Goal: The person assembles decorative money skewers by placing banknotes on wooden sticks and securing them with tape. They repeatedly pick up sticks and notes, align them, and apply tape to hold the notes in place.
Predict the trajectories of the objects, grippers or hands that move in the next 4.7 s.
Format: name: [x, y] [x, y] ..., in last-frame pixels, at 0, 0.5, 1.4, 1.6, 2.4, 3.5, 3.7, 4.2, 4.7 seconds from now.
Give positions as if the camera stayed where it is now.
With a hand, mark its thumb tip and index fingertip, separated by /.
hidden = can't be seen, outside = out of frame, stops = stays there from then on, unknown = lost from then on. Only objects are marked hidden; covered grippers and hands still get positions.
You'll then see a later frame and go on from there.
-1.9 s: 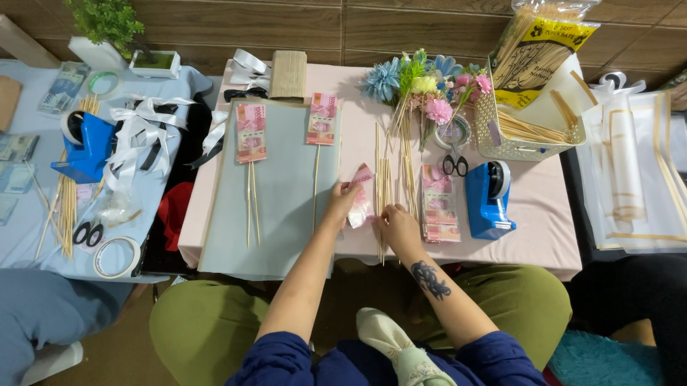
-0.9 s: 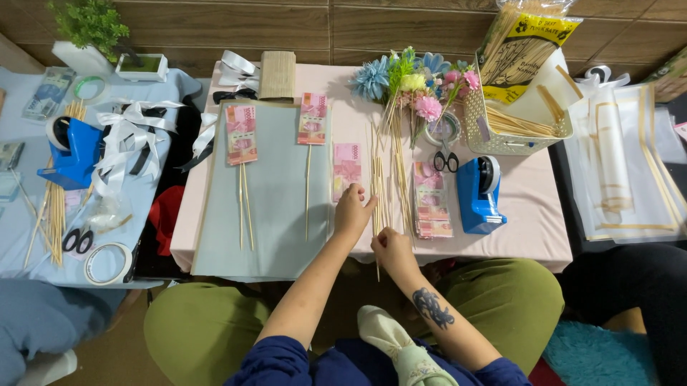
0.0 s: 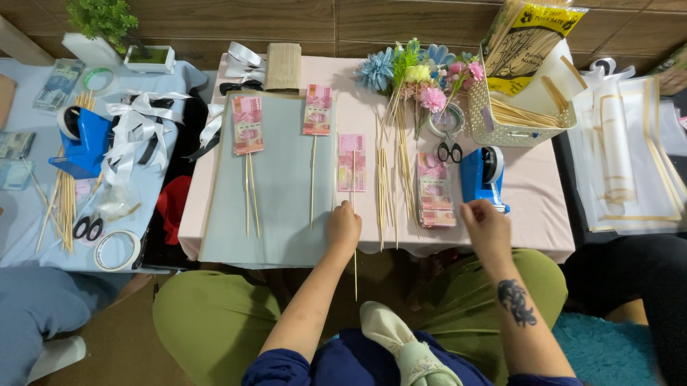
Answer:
right hand: [461, 209]/[464, 211] [503, 199]/[502, 199] [505, 217]/[508, 220] [503, 220]/[507, 224] [389, 159]/[388, 159] [356, 154]/[356, 155] [356, 155]/[354, 153] [358, 165]/[351, 159] [510, 202]/[508, 204]

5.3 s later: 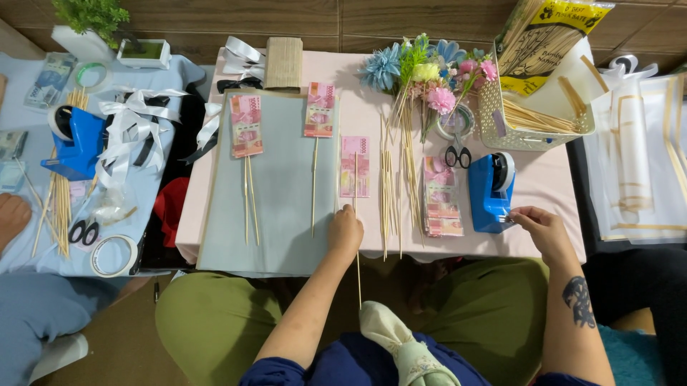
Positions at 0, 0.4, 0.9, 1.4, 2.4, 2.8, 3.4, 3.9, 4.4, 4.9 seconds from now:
pink banknote: [354, 166] [354, 166] [354, 166] [354, 166] [354, 166] [354, 166] [354, 166] [358, 162] [319, 108] [314, 105]
wooden skewer: [357, 228] [357, 227] [358, 227] [356, 224] [355, 224] [355, 224] [353, 223] [350, 224] [319, 172] [314, 168]
left hand: [350, 220]/[351, 217] [351, 218]/[352, 217] [353, 219]/[351, 216] [351, 214]/[350, 210] [352, 216]/[350, 210] [352, 215]/[351, 211] [352, 238]/[348, 228] [344, 247]/[339, 234] [320, 205]/[316, 202] [312, 184]/[309, 184]
right hand: [513, 215]/[509, 216] [516, 217]/[511, 219] [507, 225]/[507, 227] [395, 198]/[395, 198] [356, 186]/[356, 184] [357, 188]/[355, 188] [354, 197]/[350, 192] [389, 199]/[372, 186] [423, 216]/[411, 209] [420, 216]/[410, 211]

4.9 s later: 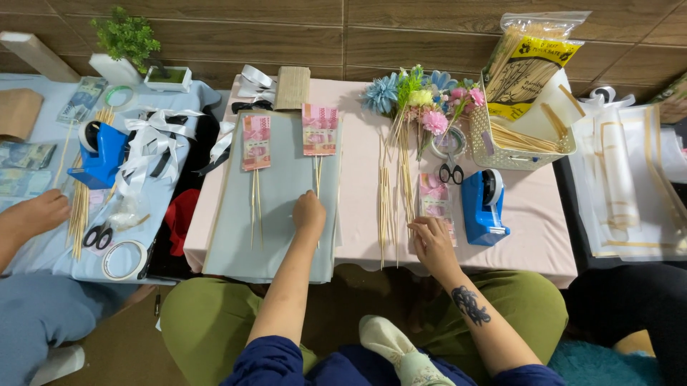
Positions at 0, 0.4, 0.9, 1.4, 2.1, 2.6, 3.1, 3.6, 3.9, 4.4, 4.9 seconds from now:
pink banknote: hidden [435, 204] [436, 207] [437, 213] [370, 201] [354, 198] [355, 195] [354, 195] [354, 195] [358, 169] [360, 167]
wooden skewer: hidden hidden hidden hidden hidden hidden hidden [386, 213] [359, 213] [355, 227] [356, 225]
left hand: [316, 203]/[313, 203] [316, 205]/[312, 202] [316, 205]/[312, 202] [329, 209]/[320, 205] [362, 212]/[348, 204] [356, 218]/[352, 206] [366, 220]/[366, 214] [377, 210]/[370, 206] [359, 215]/[357, 214] [353, 222]/[353, 221] [354, 223]/[354, 221]
right hand: [418, 233]/[409, 228] [431, 229]/[427, 224] [446, 224]/[462, 213] [425, 236]/[431, 222] [380, 224]/[384, 217] [382, 233]/[389, 236] [391, 231]/[395, 235] [382, 237]/[385, 241] [367, 237]/[367, 237] [368, 205]/[361, 193] [466, 208]/[463, 203]

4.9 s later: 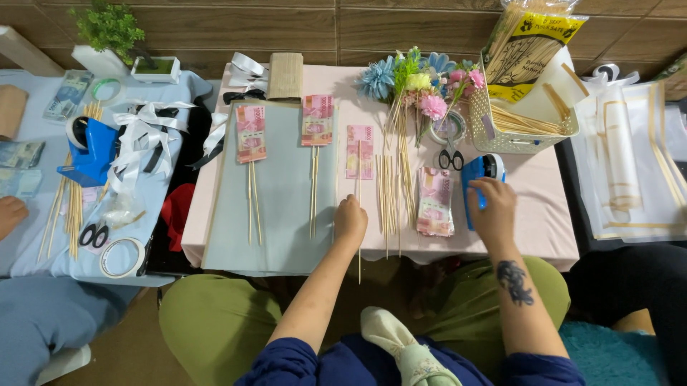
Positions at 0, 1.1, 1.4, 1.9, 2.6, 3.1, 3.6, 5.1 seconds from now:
right hand: [470, 191]/[468, 185] [503, 213]/[502, 210] [506, 212]/[505, 211] [509, 224]/[510, 225] [495, 233]/[495, 238] [402, 161]/[400, 161] [364, 137]/[361, 138] [362, 154]/[356, 145]

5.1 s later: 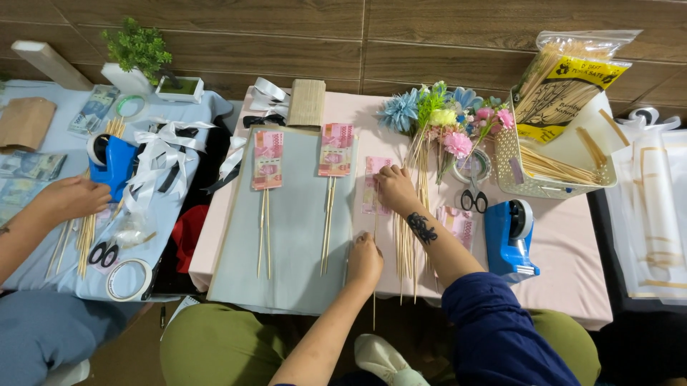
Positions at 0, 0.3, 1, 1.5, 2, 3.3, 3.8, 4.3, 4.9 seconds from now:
wooden skewer: [375, 252] [377, 246] [378, 245] [379, 245] [378, 245] [376, 247] [376, 246] [378, 246] [375, 236]
right hand: [380, 188]/[375, 178] [424, 188]/[418, 179] [532, 259]/[528, 261] [533, 273]/[533, 275] [514, 283]/[513, 283] [379, 209]/[380, 208] [385, 211]/[381, 209] [382, 217]/[376, 212] [462, 248]/[444, 239]

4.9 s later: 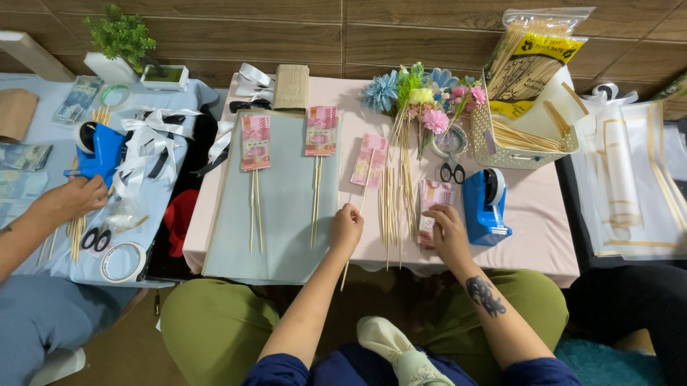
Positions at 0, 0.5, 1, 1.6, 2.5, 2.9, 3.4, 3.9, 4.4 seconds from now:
pink banknote: [369, 161] [329, 130] [320, 131] [328, 133] stops
wooden skewer: [359, 217] [327, 186] [316, 186] [321, 183] [325, 191] stops
pink banknote: [435, 209] [435, 209] [435, 209] [443, 211] [367, 199] [366, 197] [365, 196] [369, 176] [368, 163]
wooden skewer: hidden hidden hidden hidden hidden hidden [395, 224] [363, 217] [364, 220]
left hand: [357, 217]/[356, 215] [328, 189]/[325, 187] [314, 183]/[312, 182] [318, 188]/[313, 185] [369, 231]/[369, 218] [367, 228]/[367, 215] [391, 216]/[389, 211] [363, 213]/[362, 211] [364, 219]/[363, 218]
right hand: [439, 222]/[423, 214] [450, 225]/[436, 218] [433, 233]/[436, 222] [441, 236]/[441, 234] [406, 239]/[412, 240] [410, 243]/[413, 246] [398, 253]/[398, 254] [374, 213]/[370, 201] [424, 203]/[419, 193]

